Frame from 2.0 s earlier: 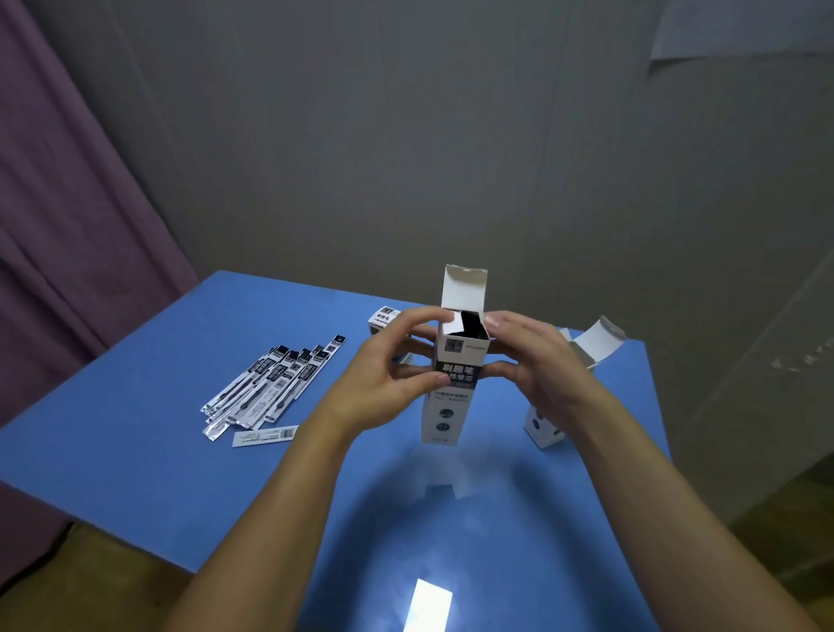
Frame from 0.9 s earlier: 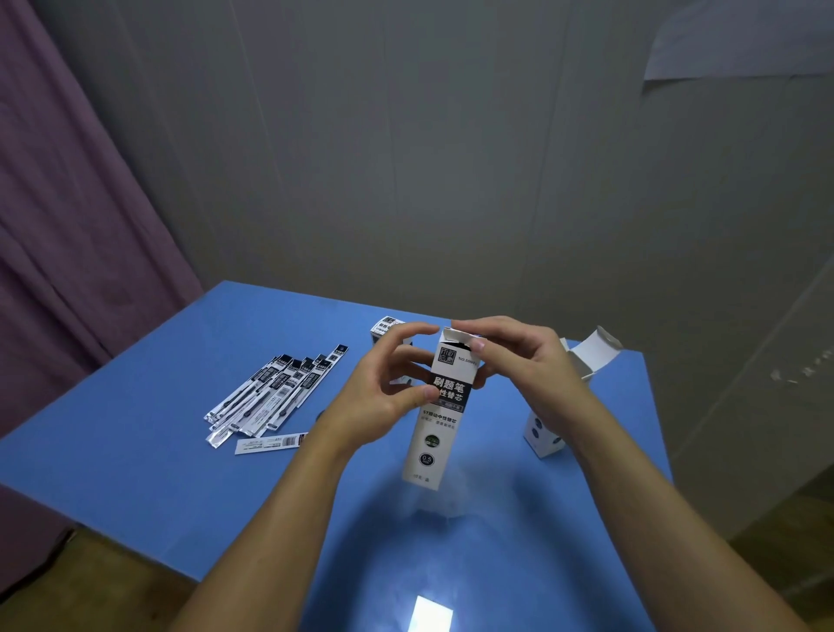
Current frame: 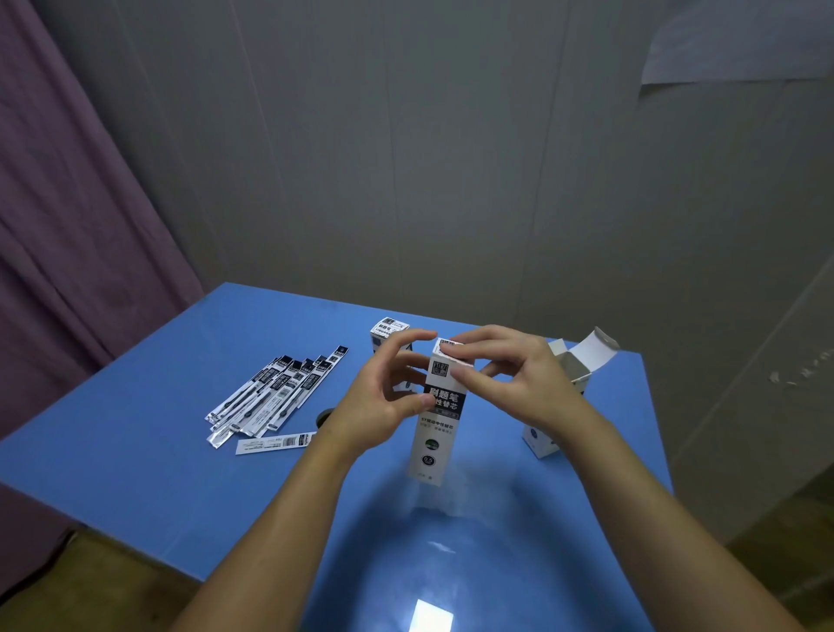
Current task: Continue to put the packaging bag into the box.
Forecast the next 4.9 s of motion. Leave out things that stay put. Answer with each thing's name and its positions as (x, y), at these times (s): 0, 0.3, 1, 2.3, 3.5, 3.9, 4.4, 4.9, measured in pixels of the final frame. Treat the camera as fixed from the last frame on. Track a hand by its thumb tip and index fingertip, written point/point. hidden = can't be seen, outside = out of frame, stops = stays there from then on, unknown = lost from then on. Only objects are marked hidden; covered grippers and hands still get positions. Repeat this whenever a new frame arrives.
white and black refill carton: (440, 412) (443, 427) (450, 385) (436, 368) stops
bunch of pen refill packets: (245, 391) (245, 391) (245, 391) (245, 391) (245, 391) (250, 376) (220, 378) (201, 372)
left hand: (430, 399)/(434, 341) (431, 416)/(439, 354) (371, 406)/(375, 397) (188, 462)/(196, 446) (212, 395)/(207, 389) (252, 376)/(242, 375) (221, 370)/(222, 368) (218, 371)/(212, 366)
right hand: (456, 366)/(446, 346) (446, 393)/(443, 381) (445, 364)/(458, 322) (330, 422)/(335, 409) (291, 393)/(293, 388) (302, 369)/(307, 365) (299, 365)/(305, 361) (297, 378)/(301, 376)

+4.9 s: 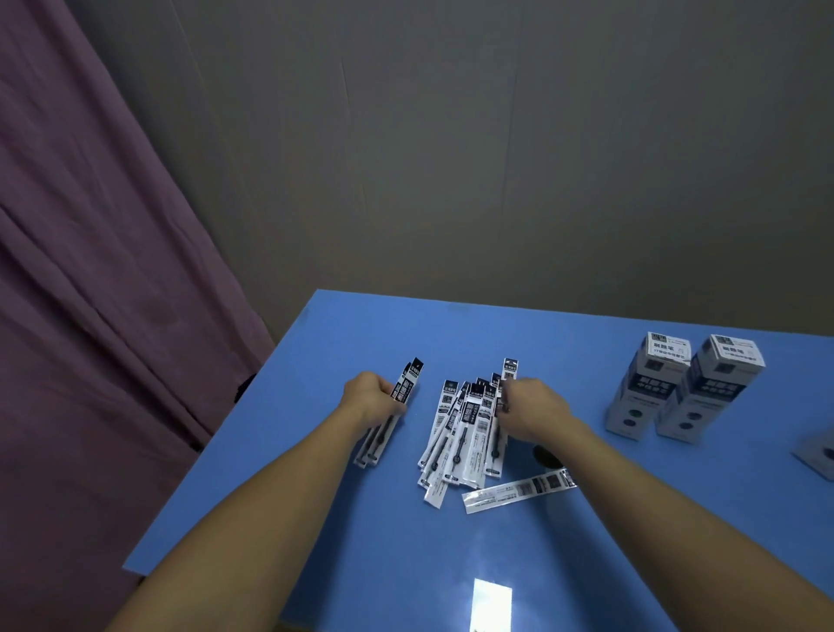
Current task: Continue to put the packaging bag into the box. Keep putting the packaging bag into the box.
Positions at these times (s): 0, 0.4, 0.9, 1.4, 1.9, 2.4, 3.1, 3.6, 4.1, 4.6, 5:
white and black refill carton with open flaps: (818, 453) (818, 453) (818, 453) (818, 453) (818, 453) (818, 453) (818, 453) (818, 453) outside (799, 420) (817, 439)
bunch of pen refill packets: (388, 413) (388, 409) (368, 423) (360, 427) (459, 423) (649, 488) (781, 494) (801, 467) (809, 476) outside outside
single pen refill packet: (395, 417) (404, 410) (389, 423) (393, 448) stops
left hand: (402, 409)/(397, 405) (410, 411)/(400, 399) (394, 427)/(385, 420) (378, 428)/(366, 419) (479, 435)/(462, 421) (666, 502)/(649, 487) (804, 505)/(775, 490) (812, 475)/(796, 465) (811, 481)/(784, 481) outside outside
right hand: (509, 410)/(509, 405) (534, 451)/(534, 437) (533, 473)/(536, 459) (525, 472)/(529, 457) (627, 509)/(629, 496) outside outside outside outside outside outside

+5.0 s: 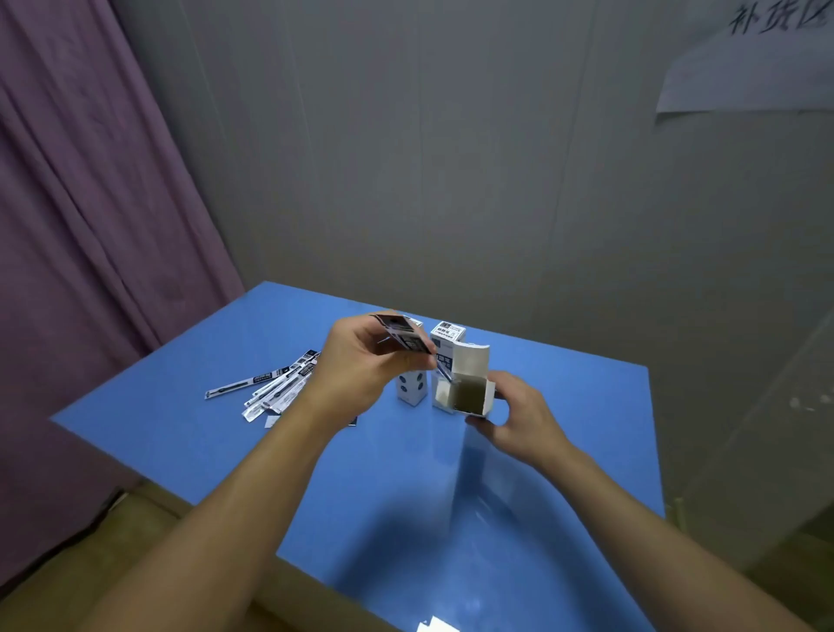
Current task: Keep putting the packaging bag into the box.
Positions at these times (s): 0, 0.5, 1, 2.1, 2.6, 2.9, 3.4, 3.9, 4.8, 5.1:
white and black refill carton with open flaps: (468, 395) (462, 400) (441, 416) (423, 415) stops
bunch of pen refill packets: (414, 343) (441, 393) hidden hidden hidden hidden hidden hidden hidden hidden
left hand: (429, 364)/(424, 350) (459, 414)/(457, 390) (439, 422)/(429, 392) (287, 449)/(289, 438) (225, 427)/(229, 419) (232, 389)/(237, 388) (285, 374)/(283, 373) (293, 370)/(290, 361) (284, 376)/(290, 370) (277, 378)/(288, 374)
right hand: (471, 420)/(471, 383) (453, 426)/(454, 389) (432, 440)/(437, 410) (366, 475)/(374, 456) (312, 427)/(323, 410) (302, 397)/(312, 383) (313, 378)/(321, 370) stops

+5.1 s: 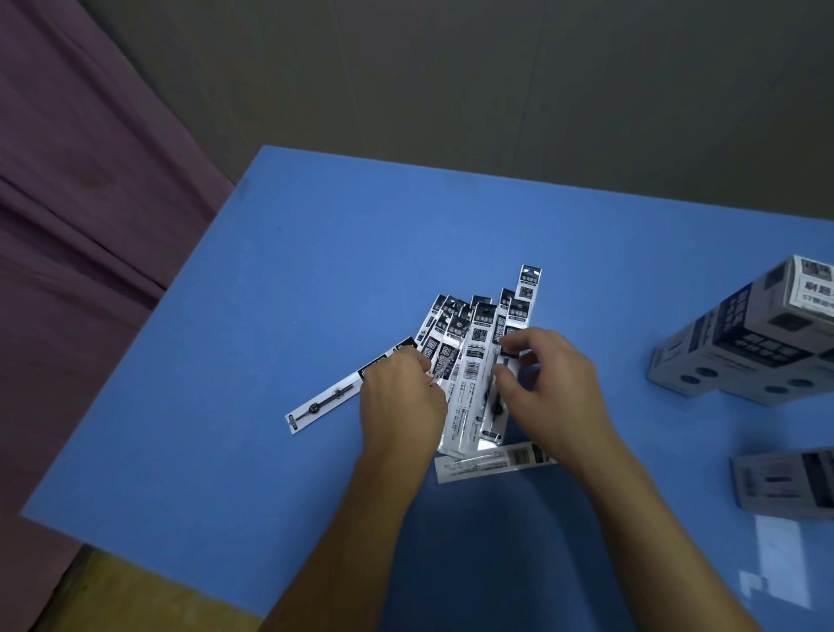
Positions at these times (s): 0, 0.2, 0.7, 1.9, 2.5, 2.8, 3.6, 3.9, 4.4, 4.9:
white and black refill carton with open flaps: (788, 482) (788, 482) (788, 482) (788, 482) (788, 482) (788, 482) outside outside outside outside
bunch of pen refill packets: (443, 358) (443, 360) (402, 378) (517, 435) (663, 466) (696, 435) outside outside outside outside
left hand: (417, 380)/(426, 362) (418, 385)/(429, 368) (419, 370)/(417, 369) (526, 496)/(497, 491) (730, 550)/(722, 524) (795, 505)/(796, 479) unknown
right hand: (499, 366)/(500, 346) (504, 366)/(503, 348) (504, 363)/(503, 347) (609, 570)/(624, 522) outside outside outside outside outside outside

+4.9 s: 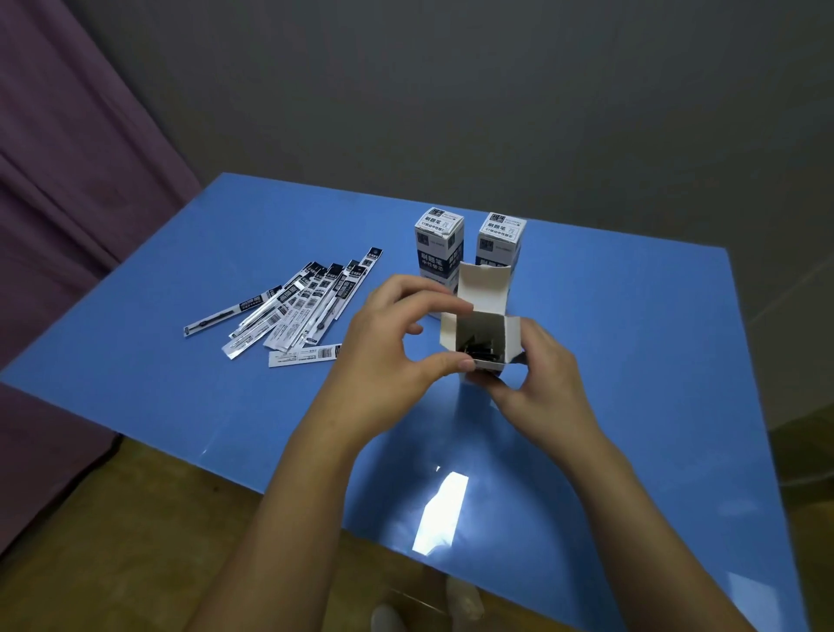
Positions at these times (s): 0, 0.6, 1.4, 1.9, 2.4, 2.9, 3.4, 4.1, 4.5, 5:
bunch of pen refill packets: (268, 313) (268, 313) (268, 313) (268, 313) (268, 313) (278, 294) (264, 292) (232, 280) (253, 266) (310, 298)
left hand: (469, 357)/(468, 306) (402, 332)/(411, 310) (195, 362)/(203, 347) (142, 337)/(152, 327) (220, 297)/(229, 300) (267, 305)/(263, 297) (246, 306)/(240, 310) (219, 285)/(222, 279) (229, 275)/(231, 267) (274, 314)/(280, 306)
right hand: (468, 372)/(482, 333) (483, 362)/(515, 332) (300, 362)/(313, 337) (248, 340)/(270, 318) (286, 296)/(307, 283) (290, 290)/(312, 280) (288, 294)/(309, 284) (264, 295)/(284, 288) (273, 338)/(300, 333) (323, 393)/(357, 387)

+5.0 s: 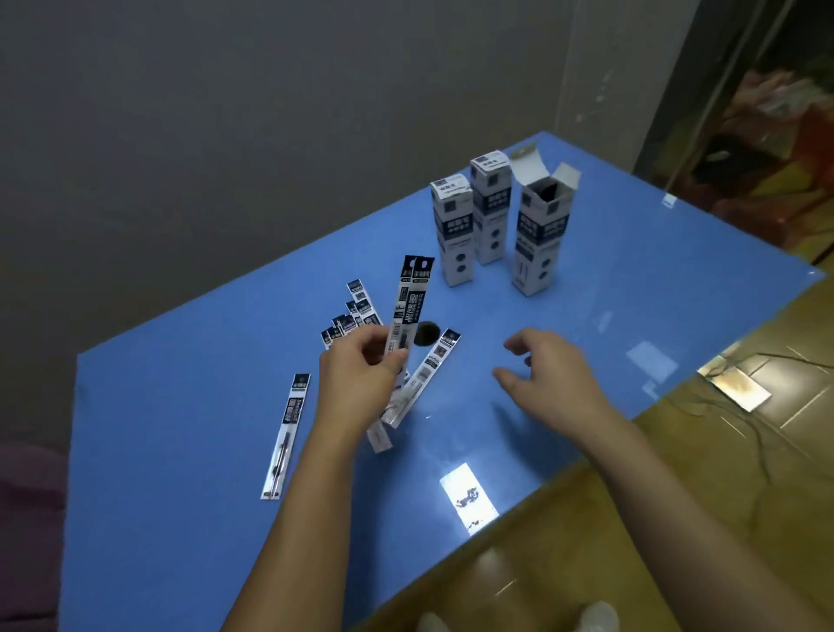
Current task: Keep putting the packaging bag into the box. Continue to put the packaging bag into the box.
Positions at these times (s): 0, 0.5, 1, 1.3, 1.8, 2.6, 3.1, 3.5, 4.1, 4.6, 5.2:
white and black refill carton with open flaps: (540, 236) (540, 236) (540, 236) (540, 236) (546, 229) (571, 210) (568, 217) (546, 225) stops
bunch of pen refill packets: (405, 319) (486, 303) (486, 264) (467, 234) (495, 156) (561, 173) (568, 210) hidden hidden hidden hidden
left hand: (401, 350)/(405, 336) (499, 332)/(501, 320) (510, 285)/(511, 272) (505, 252)/(501, 248) (557, 181)/(555, 151) (621, 158)/(613, 145) (594, 184)/(589, 157) (535, 248)/(532, 226) (539, 330)/(511, 327) (492, 447)/(465, 441) (348, 505)/(331, 490)
right hand: (497, 368)/(508, 344) (568, 345)/(565, 319) (576, 289)/(571, 261) (550, 262)/(549, 207) (562, 238)/(553, 205) (585, 222)/(573, 187) (582, 230)/(571, 196) (555, 234)/(545, 208) (606, 272)/(593, 267) (551, 320)/(524, 308) (448, 396)/(429, 378)

